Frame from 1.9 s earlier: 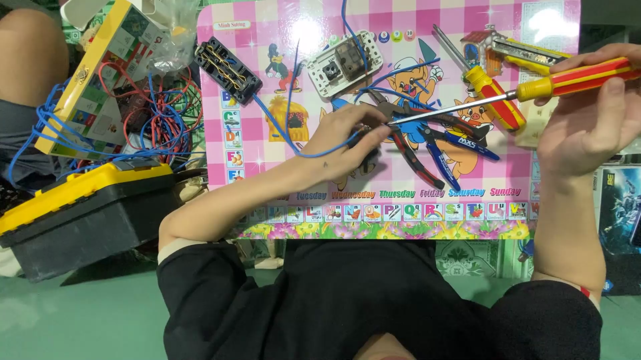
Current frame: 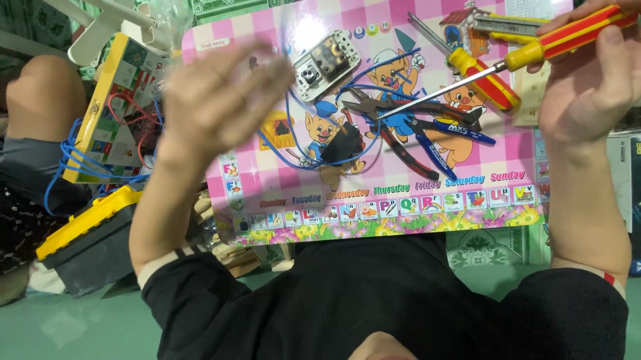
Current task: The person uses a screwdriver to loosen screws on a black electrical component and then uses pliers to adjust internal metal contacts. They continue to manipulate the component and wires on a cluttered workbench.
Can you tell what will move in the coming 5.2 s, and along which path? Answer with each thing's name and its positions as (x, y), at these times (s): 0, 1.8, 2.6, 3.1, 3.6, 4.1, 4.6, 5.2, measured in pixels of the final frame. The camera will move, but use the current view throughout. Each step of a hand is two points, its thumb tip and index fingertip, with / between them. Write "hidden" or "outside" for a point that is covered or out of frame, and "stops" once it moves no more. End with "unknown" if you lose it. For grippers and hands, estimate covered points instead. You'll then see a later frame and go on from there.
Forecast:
long red and yellow screwdriver: (521, 58) hidden (531, 24) (484, 65) (466, 90) (464, 87) (442, 101) (442, 102)
small black circuit breaker: (344, 145) hidden (326, 74) (311, 67) (321, 74) (316, 75) (313, 78) (309, 70)
loose blue wire: hidden (433, 110) (421, 103) stops
left hand: (285, 78)/(287, 69) (379, 145)/(367, 124) (327, 97)/(323, 65) (318, 90)/(305, 60) (333, 94)/(320, 54) (330, 105)/(316, 49) (325, 106)/(313, 61) (312, 91)/(315, 63)
right hand: (598, 35)/(591, 14) outside (587, 9)/outside (568, 46)/(570, 33) (540, 98)/(556, 68) (489, 81)/(484, 65) (446, 107)/(442, 91) (443, 109)/(442, 90)

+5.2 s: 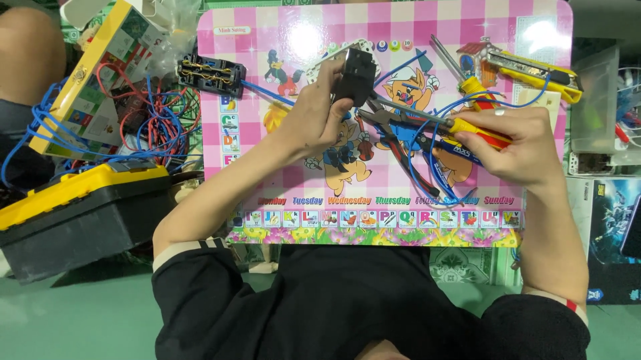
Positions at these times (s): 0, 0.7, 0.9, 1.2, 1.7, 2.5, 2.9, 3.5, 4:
long red and yellow screwdriver: (459, 126) (454, 126) (459, 116) (460, 112) (469, 106) (490, 102) (536, 108) (559, 95) (554, 93)
small black circuit breaker: (356, 77) (352, 66) (347, 62) (349, 62) (352, 64) (361, 90) (374, 102) (353, 139) (353, 139)
left hand: (349, 98)/(352, 71) (347, 80)/(353, 73) (344, 75)/(349, 74) (345, 75)/(352, 68) (347, 76)/(356, 65) (358, 98)/(363, 95) (368, 110)/(369, 97) outside (394, 214)/(413, 215)
right hand: (459, 133)/(461, 115) (473, 125)/(460, 118) (461, 127)/(476, 108) (506, 96)/(494, 75) (512, 100)/(524, 63) (535, 101)/(545, 62) (597, 77)/(590, 84) (631, 90)/(596, 92) (599, 96)/(588, 96)

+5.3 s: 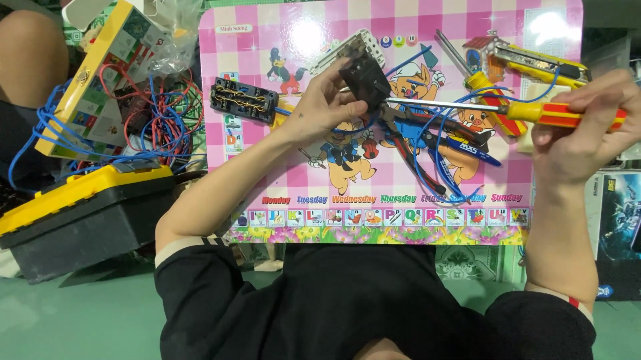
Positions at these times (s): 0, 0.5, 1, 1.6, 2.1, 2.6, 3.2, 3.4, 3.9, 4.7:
long red and yellow screwdriver: (519, 111) (525, 115) (515, 106) (496, 111) (489, 132) (489, 113) (491, 101) (490, 101) (488, 104) (491, 98)
left hand: (367, 107)/(369, 67) (369, 104)/(368, 66) (375, 106)/(372, 70) (369, 103)/(370, 65) (361, 96)/(369, 96) (363, 98)/(362, 71) (366, 98)/(366, 70) (365, 96)/(364, 69) (367, 99)/(367, 71) (367, 93)/(368, 69)
right hand: (611, 92)/(575, 105) (613, 94)/(581, 105) (579, 77)/(565, 83) (525, 100)/(525, 121) (538, 124)/(518, 134) (560, 86)/(516, 102) (547, 83)/(550, 63) (552, 91)/(551, 61) (555, 77)/(530, 71) (555, 81)/(543, 63)

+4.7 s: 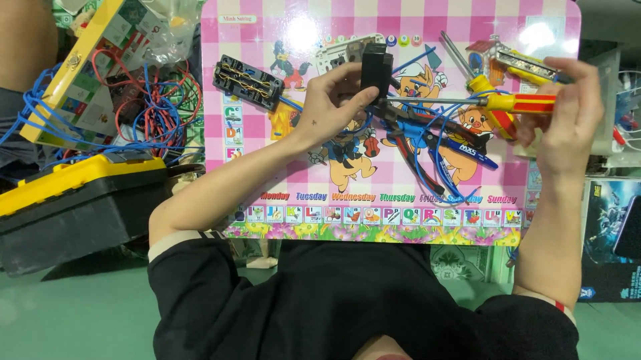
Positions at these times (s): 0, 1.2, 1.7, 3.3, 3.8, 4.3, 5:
long red and yellow screwdriver: (495, 102) (508, 103) (501, 108) hidden hidden (578, 23) (565, 61)
small black circuit breaker: (377, 72) (377, 78) (376, 78) (373, 72) (371, 72) (382, 81) (416, 91)
left hand: (375, 92)/(376, 68) (378, 100)/(380, 72) (374, 96)/(378, 75) (372, 95)/(366, 70) (369, 92)/(372, 75) (396, 100)/(391, 69) (393, 102)/(404, 73)
right hand: (559, 88)/(547, 70) (553, 99)/(564, 62) (543, 115)/(558, 74) unknown

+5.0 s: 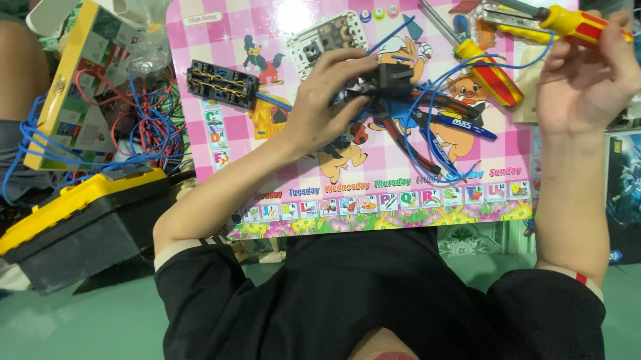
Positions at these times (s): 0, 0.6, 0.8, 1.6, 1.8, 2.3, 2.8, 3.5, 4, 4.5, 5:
long red and yellow screwdriver: (559, 20) (537, 30) (538, 29) (483, 72) (482, 76) (465, 85) (459, 88) (446, 103) (441, 104) (440, 105) (436, 108)
small black circuit breaker: (389, 81) (389, 57) stops
black socket block with brass contacts: (222, 84) (220, 80) (230, 89) (316, 80) (310, 83) (312, 70) (318, 74) (317, 65) (316, 68) (314, 71) (312, 65)
left hand: (368, 94)/(374, 63) (233, 99)/(246, 75) (257, 111)/(256, 77) (295, 58)/(323, 21) (301, 82)/(320, 18) (313, 84)/(309, 10) (324, 89)/(313, 24) (326, 80)/(310, 5) (323, 80)/(307, 9) (322, 80)/(308, 11) (318, 77)/(301, 7)
right hand: (609, 25)/(610, 20) (582, 44)/(568, 30) (582, 41)/(578, 29) (505, 94)/(514, 59) (509, 95)/(515, 71) (499, 99)/(501, 82) (490, 94)/(490, 84) (457, 115)/(446, 95) (443, 118)/(439, 92) (446, 92)/(444, 98) (456, 106)/(429, 103)

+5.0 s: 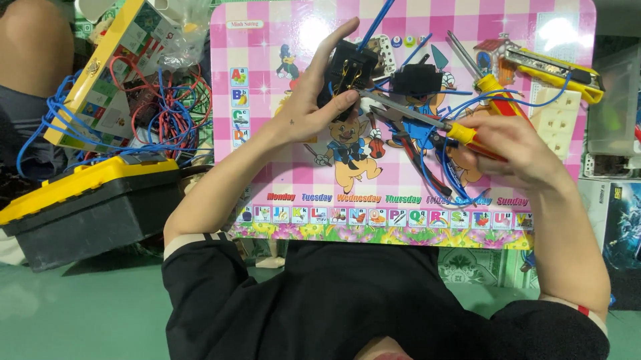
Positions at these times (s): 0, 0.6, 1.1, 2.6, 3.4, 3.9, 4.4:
long red and yellow screwdriver: (457, 132) (458, 128) (464, 120) (480, 114) stops
right hand: (476, 132)/(450, 127) (493, 115)/(463, 128) (498, 104)/(477, 98) (511, 118)/(517, 74) (494, 130)/(497, 91) (500, 125)/(502, 87) (498, 123)/(503, 88)

